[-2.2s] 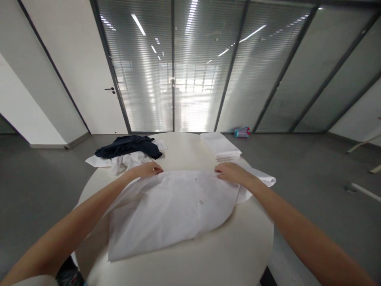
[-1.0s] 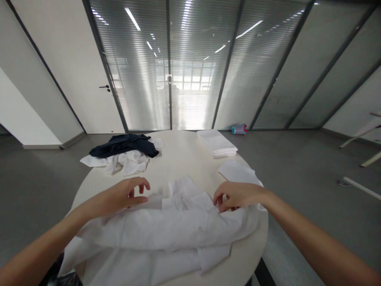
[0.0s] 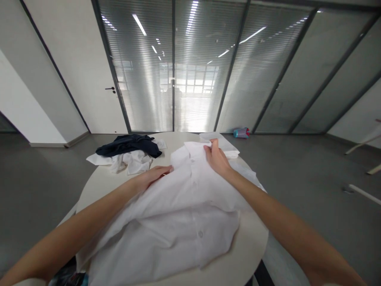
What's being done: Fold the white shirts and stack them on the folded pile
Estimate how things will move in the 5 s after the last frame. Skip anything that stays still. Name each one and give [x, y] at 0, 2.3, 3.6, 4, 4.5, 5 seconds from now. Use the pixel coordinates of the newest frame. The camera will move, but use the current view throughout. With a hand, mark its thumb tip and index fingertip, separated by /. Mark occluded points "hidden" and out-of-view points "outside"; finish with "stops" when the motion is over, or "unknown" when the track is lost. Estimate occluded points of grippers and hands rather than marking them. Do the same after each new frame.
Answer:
white button-up shirt: [179, 211] [172, 198] [167, 197] [169, 193] [165, 188] [168, 186]
left hand: [174, 168]/[172, 174] [195, 169]/[194, 165] [159, 151]/[156, 153] [162, 143]/[162, 142] [169, 153]/[169, 153] [110, 247]/[113, 234]
right hand: [205, 147]/[206, 144] [278, 183]/[277, 185] [193, 155]/[190, 153] [186, 168]/[188, 160] [187, 158]/[189, 153] [213, 194]/[211, 191]

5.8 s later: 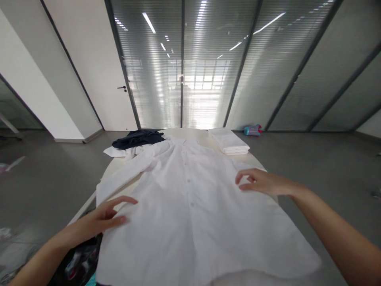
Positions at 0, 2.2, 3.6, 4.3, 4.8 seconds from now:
white button-up shirt: [189, 207] [190, 196] [190, 196] stops
left hand: [127, 213]/[133, 200] [201, 148]/[204, 148] [94, 173]/[90, 175] unknown
right hand: [238, 187]/[237, 184] [285, 183]/[286, 183] [192, 152]/[194, 147] [193, 156]/[194, 150] [165, 161]/[165, 168]

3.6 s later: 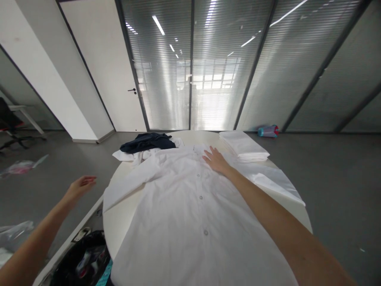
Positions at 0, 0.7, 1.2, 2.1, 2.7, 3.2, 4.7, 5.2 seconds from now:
white button-up shirt: [199, 207] [200, 209] [201, 211] [199, 211] [198, 213] [203, 213] stops
right hand: [203, 157]/[204, 151] [203, 161]/[204, 155] [173, 170]/[173, 177] [212, 229]/[207, 210] [229, 237]/[227, 240] [256, 171]/[250, 166] [294, 227]/[282, 222] [312, 262]/[283, 231]

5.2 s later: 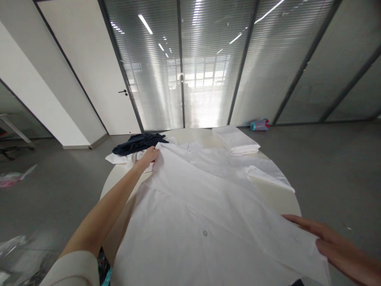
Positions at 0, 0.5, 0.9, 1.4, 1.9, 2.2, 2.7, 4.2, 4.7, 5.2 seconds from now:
white button-up shirt: [199, 208] [198, 209] [196, 207] [191, 202] [188, 197] [189, 197] [196, 202] [198, 208] [198, 210] [195, 214]
left hand: [160, 151]/[160, 151] [162, 150]/[161, 151] [159, 151]/[160, 149] [159, 153]/[158, 151] [162, 154]/[161, 145] [159, 159]/[161, 151] [153, 174]/[153, 169] [208, 203]/[212, 186] [214, 227]/[222, 201] [156, 158]/[185, 160]
right hand: [302, 243]/[276, 217] [275, 197]/[260, 185] [193, 156]/[193, 150] [184, 149]/[187, 144] [183, 144]/[188, 142] [186, 142]/[189, 140] [207, 172]/[203, 169] [300, 190]/[284, 204] [317, 167]/[303, 164] [200, 208]/[193, 188]

